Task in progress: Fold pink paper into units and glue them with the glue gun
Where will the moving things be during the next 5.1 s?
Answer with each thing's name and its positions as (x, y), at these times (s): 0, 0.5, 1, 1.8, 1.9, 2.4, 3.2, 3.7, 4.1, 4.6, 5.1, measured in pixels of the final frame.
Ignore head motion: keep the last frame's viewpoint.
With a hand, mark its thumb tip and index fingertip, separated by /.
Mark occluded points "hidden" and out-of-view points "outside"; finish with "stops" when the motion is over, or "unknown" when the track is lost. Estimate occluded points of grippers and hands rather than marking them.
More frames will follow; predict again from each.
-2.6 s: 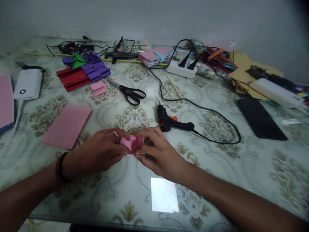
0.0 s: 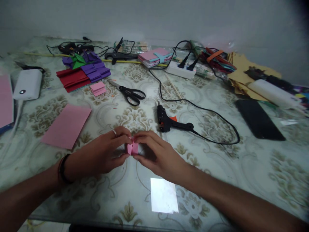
small folded pink paper unit: (133, 148) (132, 147) (132, 147) (135, 153) (134, 156) (132, 153) (106, 109) (81, 71) (93, 79) (95, 83) hidden
left hand: (127, 152)/(134, 147) (125, 149)/(130, 147) (127, 151)/(133, 138) (133, 154)/(126, 160) (133, 154)/(124, 162) (130, 154)/(124, 161) (105, 112)/(105, 120) (83, 69)/(80, 66) (93, 75)/(90, 72) (93, 79)/(90, 75) unknown
right hand: (134, 156)/(133, 145) (134, 155)/(133, 149) (135, 156)/(133, 151) (134, 158)/(140, 164) (134, 160)/(140, 166) (134, 156)/(143, 163) (132, 152)/(135, 160) (131, 157)/(135, 164) stops

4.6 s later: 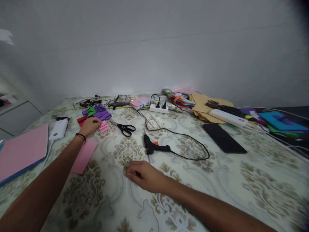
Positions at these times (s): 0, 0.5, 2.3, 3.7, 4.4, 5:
pink paper sheet: (84, 157) (84, 157) (95, 144) (130, 158) (132, 162) (132, 163)
right hand: (126, 175)/(130, 180) (127, 174)/(129, 180) (126, 162)/(129, 144) (133, 165)/(132, 159) (136, 158)/(139, 172) (136, 159)/(139, 174)

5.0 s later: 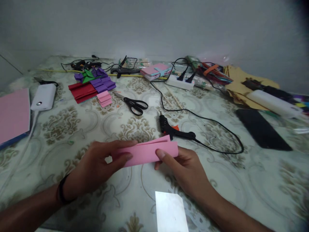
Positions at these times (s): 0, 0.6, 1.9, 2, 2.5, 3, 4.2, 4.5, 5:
pink paper sheet: (145, 152) (146, 153) (148, 154) (147, 155) (141, 179) (141, 182) (143, 202) (142, 203) (140, 204)
left hand: (130, 154)/(136, 145) (129, 154)/(137, 146) (126, 158)/(144, 151) (125, 158)/(142, 150) (137, 173)/(133, 184) (139, 171)/(131, 184) (138, 164)/(141, 160) stops
right hand: (154, 150)/(156, 167) (155, 149)/(158, 168) (157, 146)/(157, 136) (157, 144)/(154, 151) (143, 164)/(153, 173) (144, 160)/(149, 172) (142, 163)/(152, 180) (147, 158)/(159, 185) (145, 161)/(158, 185)

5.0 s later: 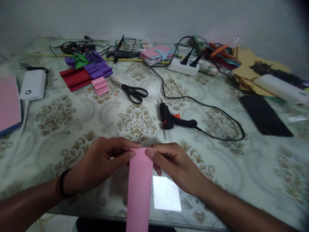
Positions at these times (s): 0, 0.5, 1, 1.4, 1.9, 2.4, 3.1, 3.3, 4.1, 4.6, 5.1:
pink paper sheet: (140, 190) (141, 186) (139, 179) (138, 177) (140, 167) (141, 162) (142, 155) (142, 154) (142, 149) (142, 147) (143, 143)
left hand: (136, 153)/(142, 150) (139, 155)/(140, 140) (137, 157)/(127, 170) (137, 156)/(128, 169) (138, 158)/(129, 171) (137, 154)/(129, 168) (135, 157)/(126, 170) (136, 157)/(131, 170) (136, 157)/(129, 171) (136, 157)/(127, 170) (139, 158)/(136, 172)
right hand: (144, 150)/(158, 172) (144, 150)/(159, 172) (146, 144)/(159, 166) (142, 151)/(155, 173) (146, 146)/(159, 170) (144, 150)/(152, 170) (143, 148)/(151, 166) (142, 151)/(152, 168) stops

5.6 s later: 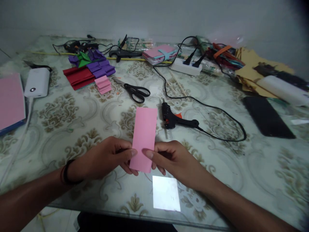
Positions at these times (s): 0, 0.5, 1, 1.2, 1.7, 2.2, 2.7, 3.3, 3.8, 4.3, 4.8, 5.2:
pink paper sheet: (144, 140) (144, 138) (145, 135) (146, 135) (140, 129) (139, 135) (135, 146) (138, 161) (139, 162) (127, 143) (141, 161) (143, 162)
left hand: (141, 154)/(139, 167) (141, 150)/(139, 165) (138, 148)/(130, 162) (137, 147)/(129, 162) (137, 145)/(135, 158) (137, 144)/(134, 153) (136, 147)/(132, 145) (135, 155)/(137, 160) (134, 153)/(133, 160) (126, 133)/(121, 140) (137, 157)/(140, 164) (136, 159)/(138, 166)
right hand: (143, 151)/(154, 169) (141, 153)/(151, 170) (140, 153)/(147, 169) (139, 156)/(145, 169) (142, 152)/(149, 167) (144, 151)/(151, 169) (147, 148)/(153, 161) (146, 154)/(145, 161) (152, 156)/(154, 162) (170, 131)/(173, 134) (146, 158)/(147, 164) (150, 159)/(150, 166)

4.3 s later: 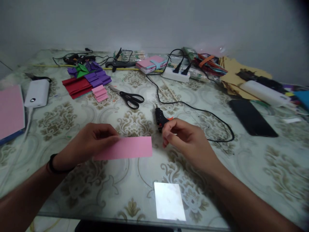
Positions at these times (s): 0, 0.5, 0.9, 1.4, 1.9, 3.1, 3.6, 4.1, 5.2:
pink paper sheet: (123, 148) (137, 164) (138, 165) (129, 154) (136, 160) (133, 164) (132, 172) (136, 182) (133, 186)
left hand: (121, 138)/(118, 144) (133, 161)/(136, 167) (132, 162)/(134, 170) (126, 146)/(123, 151) (132, 158)/(132, 163) (128, 153)/(126, 149) (128, 152)/(131, 145) (130, 158)/(137, 155) (134, 156)/(134, 166)
right hand: (161, 134)/(165, 137) (141, 161)/(142, 167) (144, 162)/(144, 168) (161, 137)/(162, 138) (143, 158)/(144, 165) (138, 156)/(143, 162) (135, 163)/(140, 166) (137, 161)/(145, 168) (136, 156)/(140, 161)

